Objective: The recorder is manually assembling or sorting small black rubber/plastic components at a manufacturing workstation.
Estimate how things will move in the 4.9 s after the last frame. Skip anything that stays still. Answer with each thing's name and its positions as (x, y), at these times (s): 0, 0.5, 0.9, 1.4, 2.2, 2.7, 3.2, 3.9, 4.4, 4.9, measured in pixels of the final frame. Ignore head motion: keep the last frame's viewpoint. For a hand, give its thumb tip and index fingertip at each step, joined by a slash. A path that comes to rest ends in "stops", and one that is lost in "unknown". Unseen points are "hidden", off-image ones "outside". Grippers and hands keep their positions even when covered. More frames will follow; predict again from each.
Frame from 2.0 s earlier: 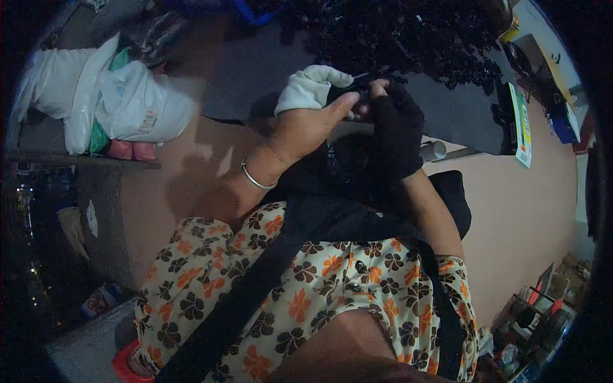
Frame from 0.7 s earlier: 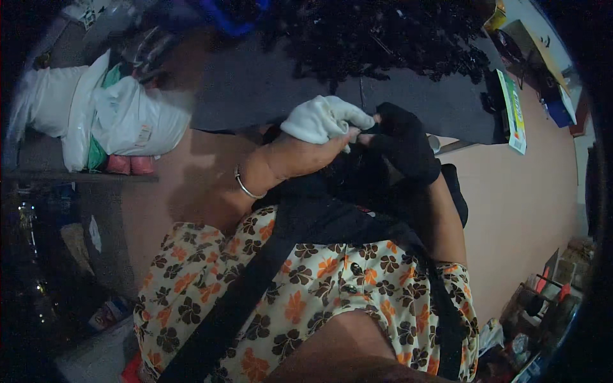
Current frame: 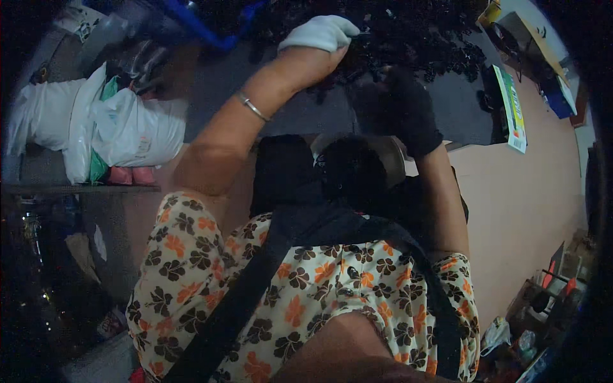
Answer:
small black plastic clip: (356, 40) (353, 78) (352, 92) (356, 110) hidden hidden hidden hidden hidden hidden
small black plastic clip: hidden hidden hidden hidden hidden (326, 89) (332, 100) (335, 121) hidden hidden
left hand: (348, 39)/(358, 32) (345, 83)/(358, 68) (342, 97)/(357, 82) (348, 109)/(358, 99) (262, 57)/(263, 46) (307, 71)/(330, 73) (329, 100)/(339, 90) (325, 128)/(335, 110) (266, 56)/(276, 42) (269, 53)/(261, 46)
right hand: (377, 90)/(376, 74) (378, 100)/(371, 86) (373, 110)/(363, 93) (359, 118)/(362, 99) (370, 82)/(370, 65) (352, 110)/(347, 104) (347, 137)/(341, 118) (341, 133)/(342, 119) (361, 88)/(365, 69) (357, 96)/(360, 72)

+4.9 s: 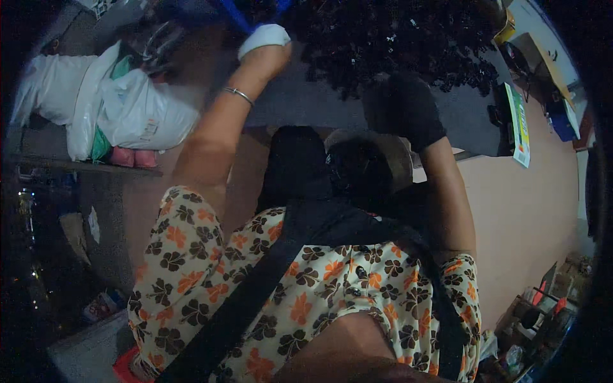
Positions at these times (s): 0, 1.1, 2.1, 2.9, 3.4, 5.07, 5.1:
small black plastic clip: hidden hidden hidden (340, 80) (351, 94) hidden hidden
left hand: (293, 47)/(284, 39) (348, 102)/(355, 92) (292, 30)/(299, 17) (332, 70)/(347, 63) (340, 75)/(356, 82) (304, 60)/(317, 41) (300, 53)/(313, 36)
right hand: (377, 97)/(382, 74) (369, 117)/(365, 101) (382, 76)/(384, 55) (372, 103)/(367, 79) (378, 113)/(371, 101) (386, 118)/(390, 106) (388, 107)/(392, 95)

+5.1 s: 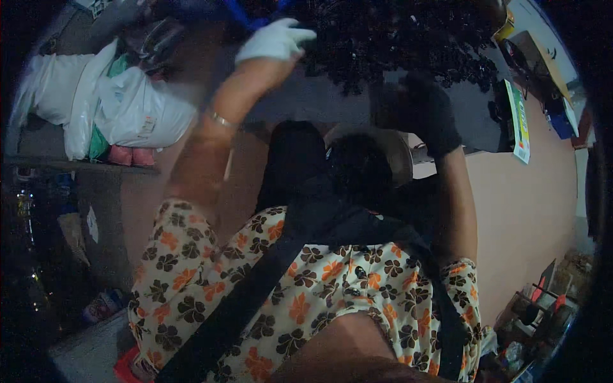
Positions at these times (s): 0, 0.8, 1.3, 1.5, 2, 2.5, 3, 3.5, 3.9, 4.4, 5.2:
small black plastic clip: hidden (330, 71) (355, 94) (354, 97) (369, 83) (356, 118) hidden hidden hidden hidden hidden
small black plastic clip: hidden hidden hidden hidden hidden hidden hidden (299, 45) (346, 78) (353, 87) hidden
left hand: (301, 49)/(314, 33) (315, 60)/(328, 54) (349, 86)/(359, 83) (350, 98)/(359, 91) (362, 112)/(378, 96) (348, 119)/(359, 105) (315, 20)/(326, 17) (299, 51)/(300, 35) (341, 84)/(345, 65) (351, 93)/(351, 81) (324, 3)/(324, 1)
right hand: (388, 103)/(392, 92) (374, 101)/(369, 84) (370, 112)/(366, 102) (374, 112)/(372, 102) (369, 104)/(366, 99) (364, 130)/(366, 116) (362, 91)/(367, 66) (387, 82)/(392, 73) (375, 92)/(374, 85) (371, 104)/(371, 93) (386, 96)/(394, 78)

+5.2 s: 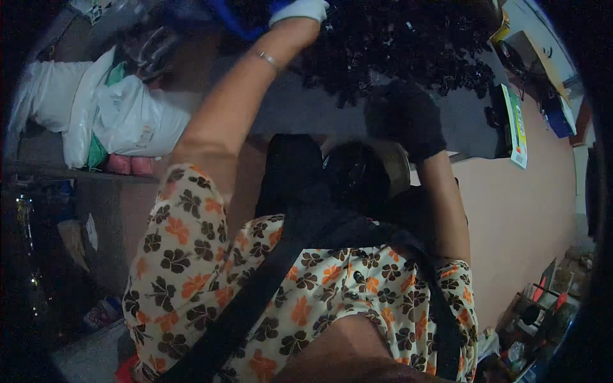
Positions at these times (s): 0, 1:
left hand: (319, 10)/(318, 8) (313, 56)/(315, 39)
right hand: (382, 104)/(390, 86) (390, 92)/(384, 82)

